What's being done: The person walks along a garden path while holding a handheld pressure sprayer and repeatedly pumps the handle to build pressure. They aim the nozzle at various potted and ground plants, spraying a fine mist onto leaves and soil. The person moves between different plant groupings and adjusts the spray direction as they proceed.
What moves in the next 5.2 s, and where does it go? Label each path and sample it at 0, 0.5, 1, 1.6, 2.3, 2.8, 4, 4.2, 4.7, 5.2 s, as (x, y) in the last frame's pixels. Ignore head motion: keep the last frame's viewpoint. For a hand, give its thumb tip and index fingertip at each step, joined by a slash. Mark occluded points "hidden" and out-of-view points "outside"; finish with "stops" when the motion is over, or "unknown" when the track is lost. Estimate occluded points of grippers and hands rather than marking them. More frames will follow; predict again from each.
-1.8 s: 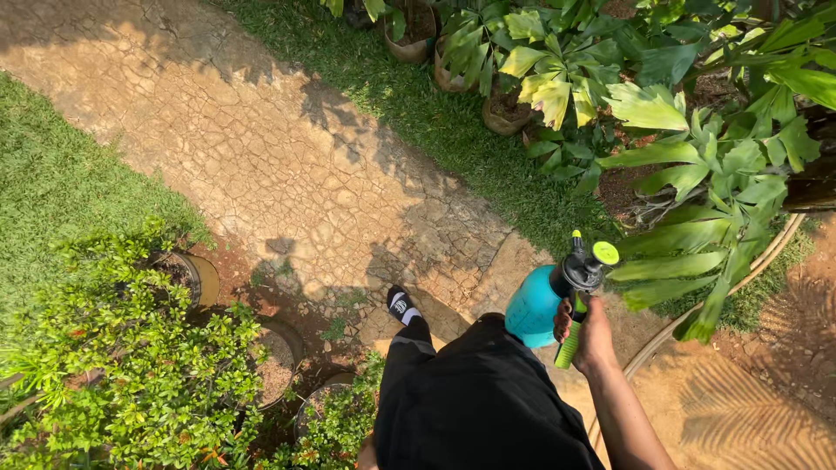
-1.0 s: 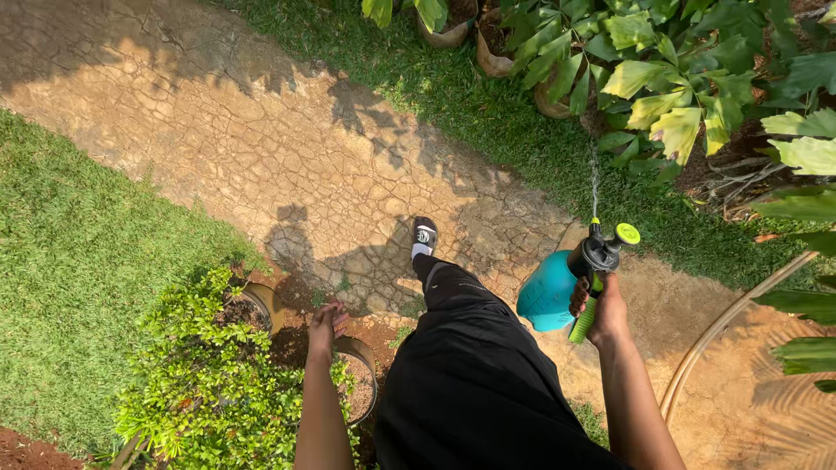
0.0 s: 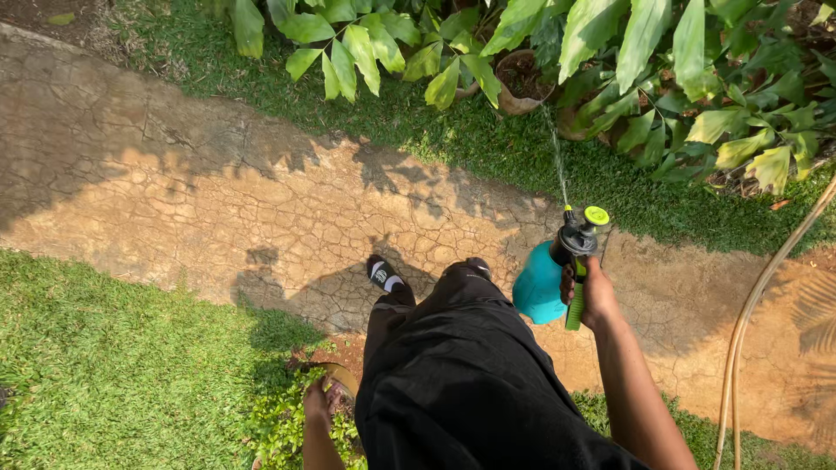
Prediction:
teal handheld pressure sprayer: (556, 268) (498, 250) (481, 185) (311, 108) (35, 40) outside outside outside outside outside
left hand: (318, 372)/(328, 366) (215, 321)/(225, 315) (221, 229)/(230, 231) (253, 146)/(276, 158) (27, 51)/(51, 64) outside outside outside outside outside
right hand: (580, 253)/(570, 273) (533, 238)/(515, 257) (492, 214)/(474, 225) (323, 132)/(315, 152) (65, 57)/(80, 60) outside outside outside outside outside

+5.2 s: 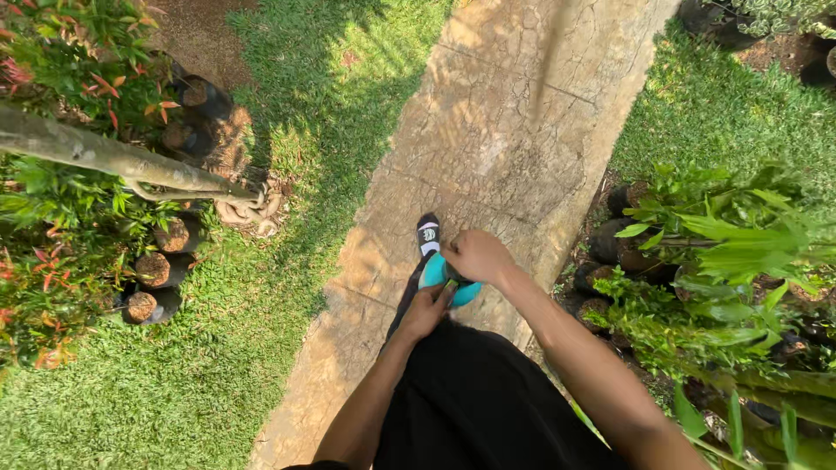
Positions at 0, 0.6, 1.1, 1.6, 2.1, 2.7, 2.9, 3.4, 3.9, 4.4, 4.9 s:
teal handheld pressure sprayer: (449, 278) (424, 129) outside outside outside outside outside outside outside outside outside
left hand: (456, 297)/(452, 311) (430, 151)/(428, 170) (424, 29)/(427, 50) outside outside outside outside outside outside outside outside
right hand: (439, 253)/(461, 260) (424, 55)/(440, 71) outside outside outside outside outside outside outside outside outside

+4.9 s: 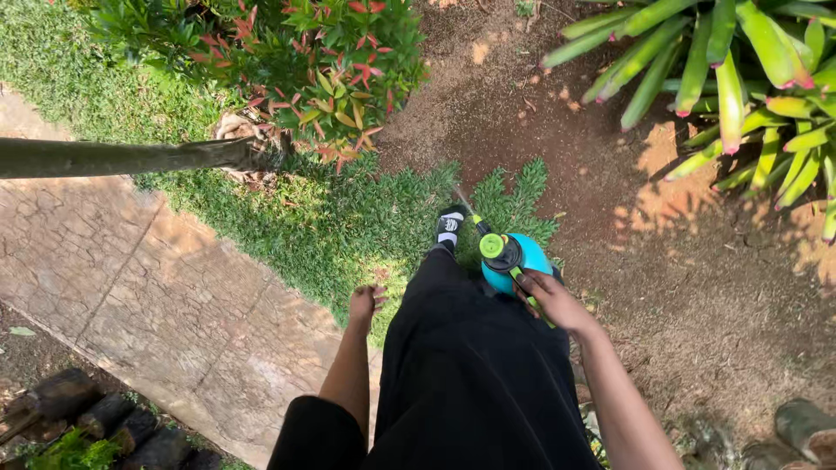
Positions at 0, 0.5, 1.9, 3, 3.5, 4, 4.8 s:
teal handheld pressure sprayer: (511, 261) (524, 211) (603, 162) (626, 126) (631, 122) (650, 111) (656, 116)
left hand: (368, 278)/(377, 277) (429, 286)/(434, 281) (521, 306)/(520, 304) (532, 296)/(533, 293) (534, 298)/(535, 295) (536, 297)/(536, 292) (532, 205)/(537, 191)
right hand: (520, 279)/(512, 290) (535, 221)/(540, 237) (604, 163)/(610, 180) (632, 122)/(635, 141) (636, 118)/(638, 137) (670, 111)/(669, 134) (720, 111)/(708, 141)

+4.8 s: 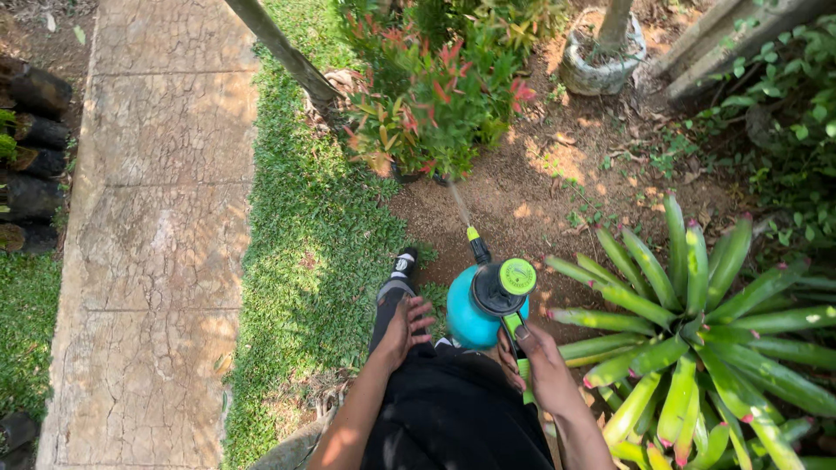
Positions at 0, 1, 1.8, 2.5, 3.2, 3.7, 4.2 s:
teal handheld pressure sprayer: (491, 298) (408, 98) (460, 44) (467, 70) (402, 110) (381, 125) (392, 108)
left hand: (406, 297)/(425, 299) (378, 106)/(403, 115) (424, 59)/(446, 73) (425, 96)/(451, 120) (369, 145)/(396, 160) (355, 165)/(381, 181) (367, 148)/(398, 162)
right hand: (521, 331)/(504, 347) (389, 59)/(373, 91) outside/(422, 27) (461, 7)/(438, 35) (401, 49)/(387, 68) (374, 67)/(364, 90) (386, 44)/(375, 68)

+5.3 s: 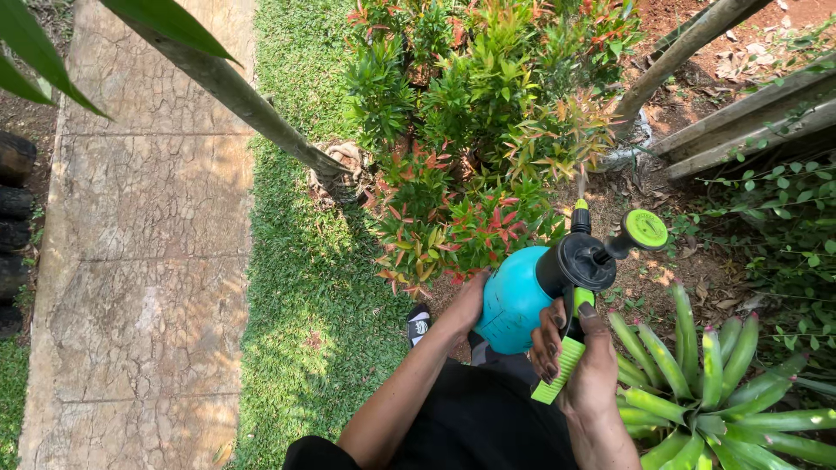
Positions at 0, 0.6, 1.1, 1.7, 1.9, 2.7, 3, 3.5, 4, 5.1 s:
teal handheld pressure sprayer: (543, 287) (540, 300) (544, 305) (508, 315) (510, 314) (491, 293) (495, 286) (501, 276) (493, 267) (567, 234)
left hand: (482, 270)/(497, 275) (481, 288)/(498, 296) (486, 293)/(505, 304) (458, 320)/(472, 321) (458, 323)/(475, 326) (432, 309)/(444, 298) (435, 299)/(453, 290) (435, 282)/(456, 278) (434, 283)/(450, 274) (457, 289)/(472, 287)
right hand: (587, 303)/(561, 323) (584, 310)/(554, 327) (588, 311)/(564, 328) (547, 305)/(531, 327) (543, 303)/(531, 325) (530, 310)/(516, 336) (542, 311)/(524, 336) (552, 306)/(529, 332) (524, 278)/(507, 302) (615, 246)/(589, 267)

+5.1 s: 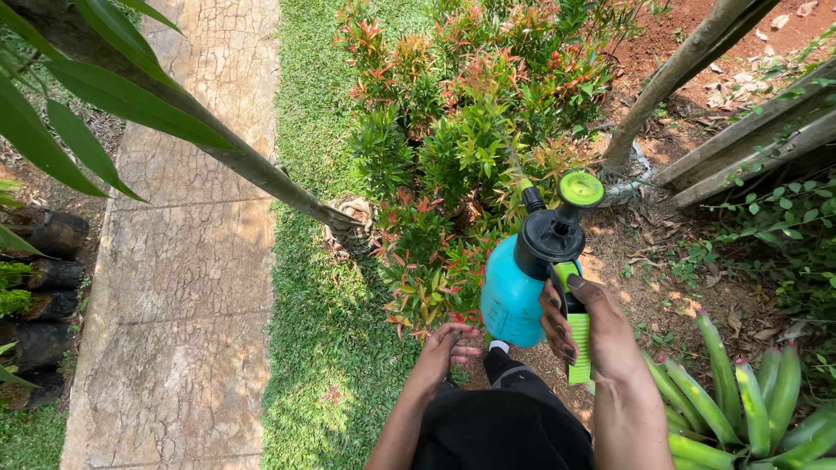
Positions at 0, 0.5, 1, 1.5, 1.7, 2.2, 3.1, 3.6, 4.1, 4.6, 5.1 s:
teal handheld pressure sprayer: (532, 270) (597, 270) (565, 310) (550, 383) (566, 401) (570, 387) (536, 394) (527, 413) (499, 411) (478, 405) (471, 393)
left hand: (454, 331)/(469, 328) (452, 328)/(466, 329) (479, 337)/(495, 356) (458, 371)/(471, 387) (479, 384)/(489, 401) (566, 412)/(586, 427) (540, 414)/(582, 437) (577, 439)/(571, 462) (534, 433)/(533, 448) (501, 408)/(500, 434) (481, 390)/(488, 420)
right hand: (575, 279)/(555, 300) (641, 280)/(616, 299) (609, 321)/(585, 342) (588, 399)/(573, 423) (596, 416)/(581, 438) (585, 409)/(573, 404) (567, 435)/(568, 439) (573, 405)/(576, 390) (549, 408)/(572, 431) (524, 354)/(565, 380) (459, 352)/(495, 375)

